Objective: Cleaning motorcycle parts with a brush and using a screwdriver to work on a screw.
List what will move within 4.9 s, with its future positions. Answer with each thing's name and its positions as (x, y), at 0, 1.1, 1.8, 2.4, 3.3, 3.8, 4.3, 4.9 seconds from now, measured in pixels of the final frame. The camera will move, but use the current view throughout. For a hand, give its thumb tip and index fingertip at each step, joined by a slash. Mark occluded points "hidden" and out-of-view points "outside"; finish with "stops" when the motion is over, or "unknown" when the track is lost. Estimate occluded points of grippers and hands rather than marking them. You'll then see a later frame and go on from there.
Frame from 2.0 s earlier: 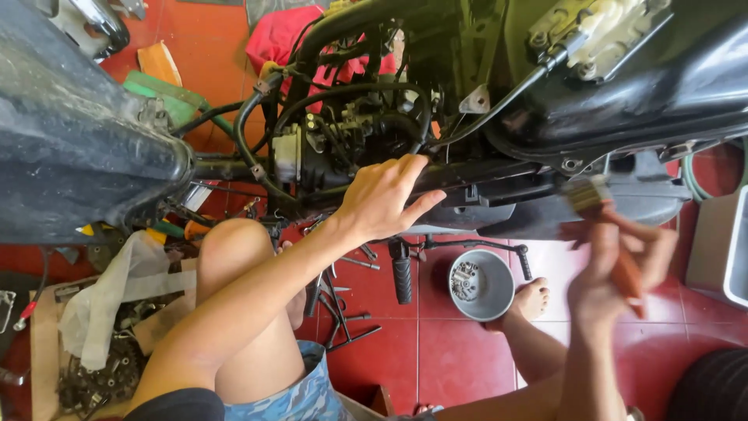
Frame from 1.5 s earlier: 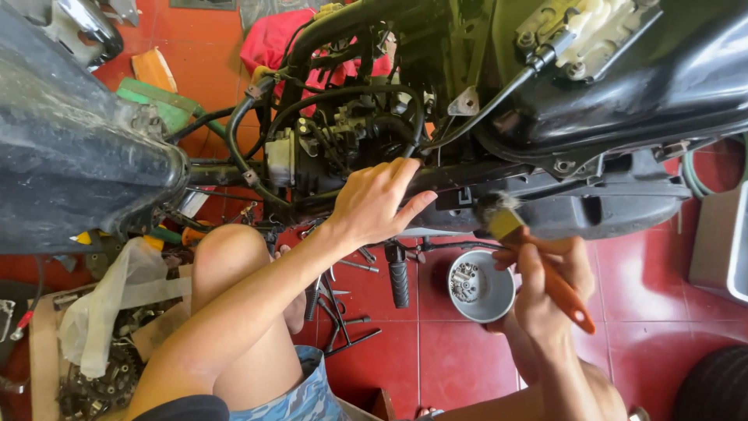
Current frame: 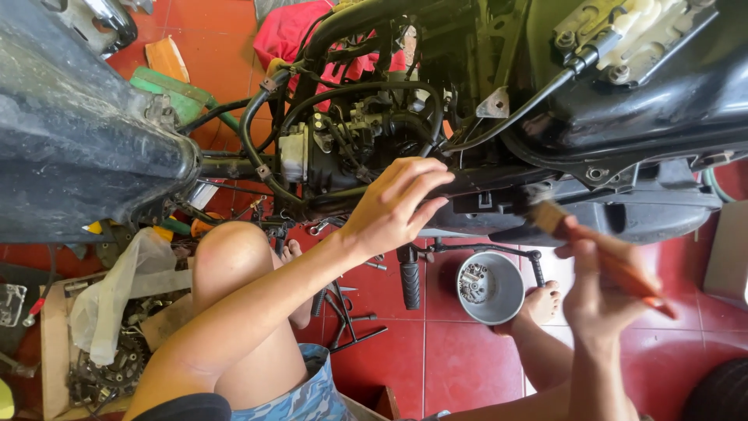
orange-handled paintbrush: (590, 246) (584, 256) (442, 324) (388, 314) stops
left hand: (446, 197)/(450, 177) (453, 203)/(458, 162) (401, 357)/(394, 348) (340, 285)/(337, 264) (350, 275)/(346, 266) (359, 287)/(357, 272) (364, 291)/(358, 281) (410, 362)/(401, 353)
right hand: (585, 240)/(583, 229) (588, 242)/(578, 244) (431, 325)/(437, 336) (369, 294)/(382, 282) (372, 286)/(372, 257) (375, 283)/(379, 270) (405, 281)/(409, 271) (391, 295)/(394, 286)

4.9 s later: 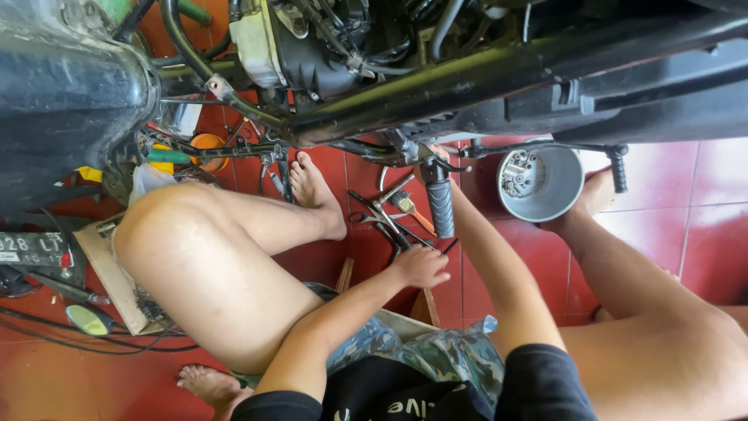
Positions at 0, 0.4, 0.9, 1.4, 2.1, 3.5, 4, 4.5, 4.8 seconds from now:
slim metal screwdriver: hidden hidden (499, 234) (550, 227) (567, 165) (553, 163) (552, 166) (550, 169) (545, 185)
left hand: (449, 276)/(439, 266) (462, 337)/(444, 315) (450, 344)/(446, 323) (492, 342)/(489, 336) (577, 295)/(548, 264) (567, 156)/(574, 164) (568, 162)/(568, 173) (559, 161)/(556, 172) (562, 164)/(555, 167)
right hand: (424, 208)/(426, 198) (498, 228)/(488, 222) (561, 259)/(496, 230) (602, 262)/(554, 227) (573, 188)/(554, 183) (555, 177)/(541, 192) (552, 179)/(537, 193) (551, 181)/(533, 185) (543, 175)/(529, 176)

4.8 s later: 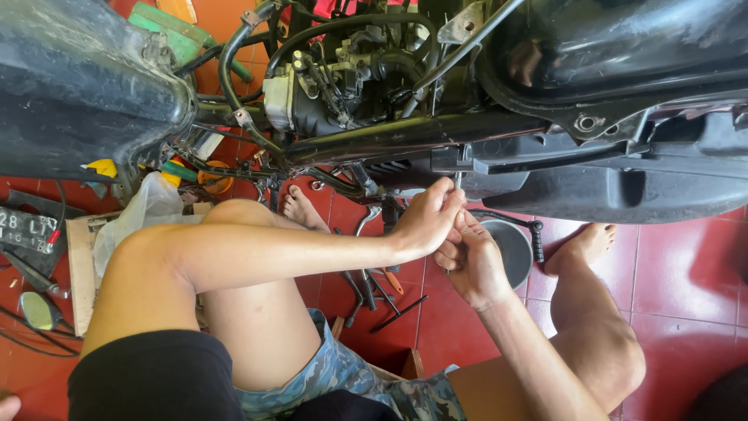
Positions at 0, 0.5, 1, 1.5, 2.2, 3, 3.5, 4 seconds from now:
right hand: (457, 212)/(446, 210) (461, 212)/(445, 218) (466, 217)/(447, 221) (448, 238)/(435, 246) (445, 235)/(444, 240) (447, 245)/(430, 242) (445, 244)/(440, 244) (450, 251)/(430, 248)

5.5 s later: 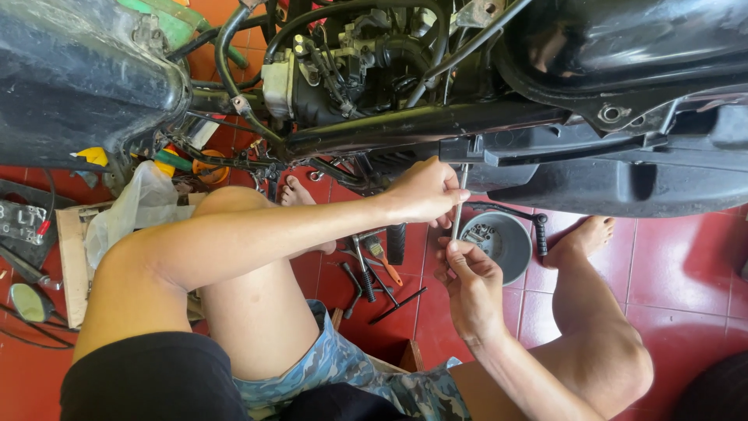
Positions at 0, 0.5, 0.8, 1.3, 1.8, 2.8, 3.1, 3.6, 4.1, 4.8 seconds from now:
left hand: (467, 195)/(459, 203) (471, 197)/(459, 208) (475, 192)/(455, 212) (474, 201)/(456, 208) (469, 195)/(465, 208) (463, 194)/(449, 213) (462, 199)/(449, 215) (468, 199)/(455, 211) (464, 200)/(457, 208) (463, 193)/(460, 197)
right hand: (451, 243)/(441, 241) (454, 238)/(448, 241) (460, 246)/(447, 244) (451, 245)/(450, 244) (466, 244)/(445, 238) (461, 238)/(451, 235) (457, 246)/(443, 238) stops

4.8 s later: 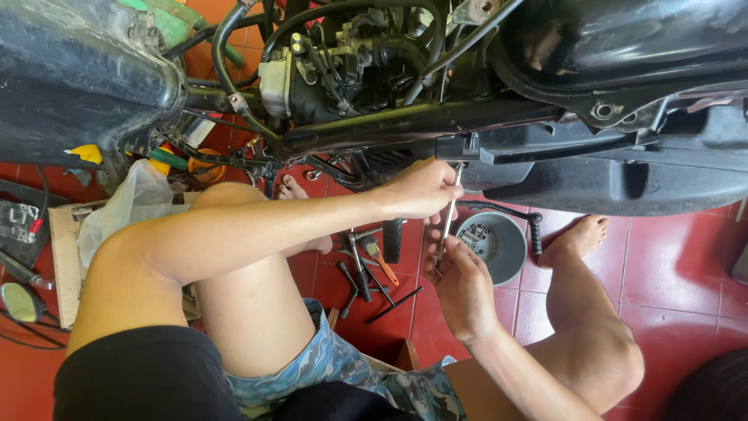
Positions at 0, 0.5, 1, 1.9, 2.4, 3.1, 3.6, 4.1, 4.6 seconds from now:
slim metal screwdriver: (449, 216) (451, 215) (452, 213) (445, 240) (445, 241) (450, 227) (450, 222) (451, 222) (452, 237)
left hand: (459, 190)/(456, 194) (459, 192)/(451, 200) (458, 190)/(443, 187) (467, 205)/(461, 174) (464, 207)/(466, 168) (461, 203)/(469, 169) (449, 185)/(468, 165) (460, 170)/(470, 171) (447, 188)/(456, 190)
right hand: (449, 241)/(432, 234) (448, 241)/(441, 236) (454, 239)/(442, 232) (452, 239)/(447, 243) (451, 241)/(448, 240) (450, 233)/(444, 225) (447, 240)/(444, 225) (446, 243)/(441, 228) (442, 251)/(446, 248)

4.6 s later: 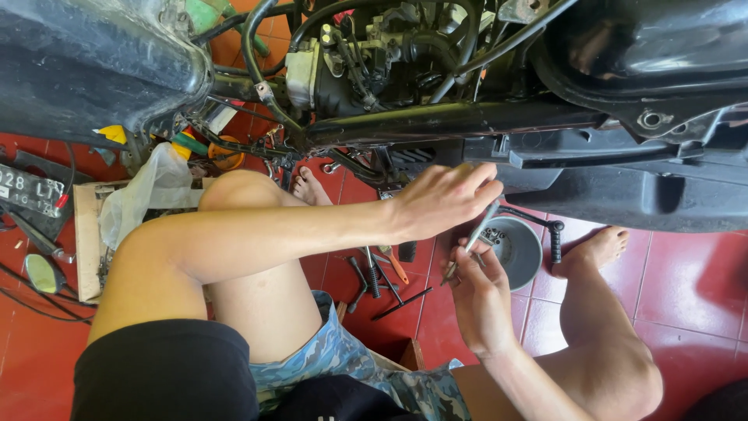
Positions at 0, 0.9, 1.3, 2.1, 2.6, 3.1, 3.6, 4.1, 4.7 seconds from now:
slim metal screwdriver: (472, 240) (528, 238) (523, 238) (502, 263) (535, 287) (591, 285) (503, 260) (523, 258) (541, 265)
left hand: (470, 189)/(480, 192) (494, 227)/(506, 224) (474, 229)/(476, 232) (449, 264)/(459, 247) (485, 276)/(496, 262) (534, 283)/(559, 268) (453, 264)/(460, 249) (458, 268)/(466, 251) (571, 241)/(580, 231)
right hand: (461, 254)/(465, 251) (498, 229)/(503, 226) (484, 235)/(488, 241) (461, 261)/(462, 246) (498, 268)/(508, 266) (567, 279)/(574, 276) (497, 269)/(502, 264) (510, 271)/(510, 271) (545, 283)/(536, 267)

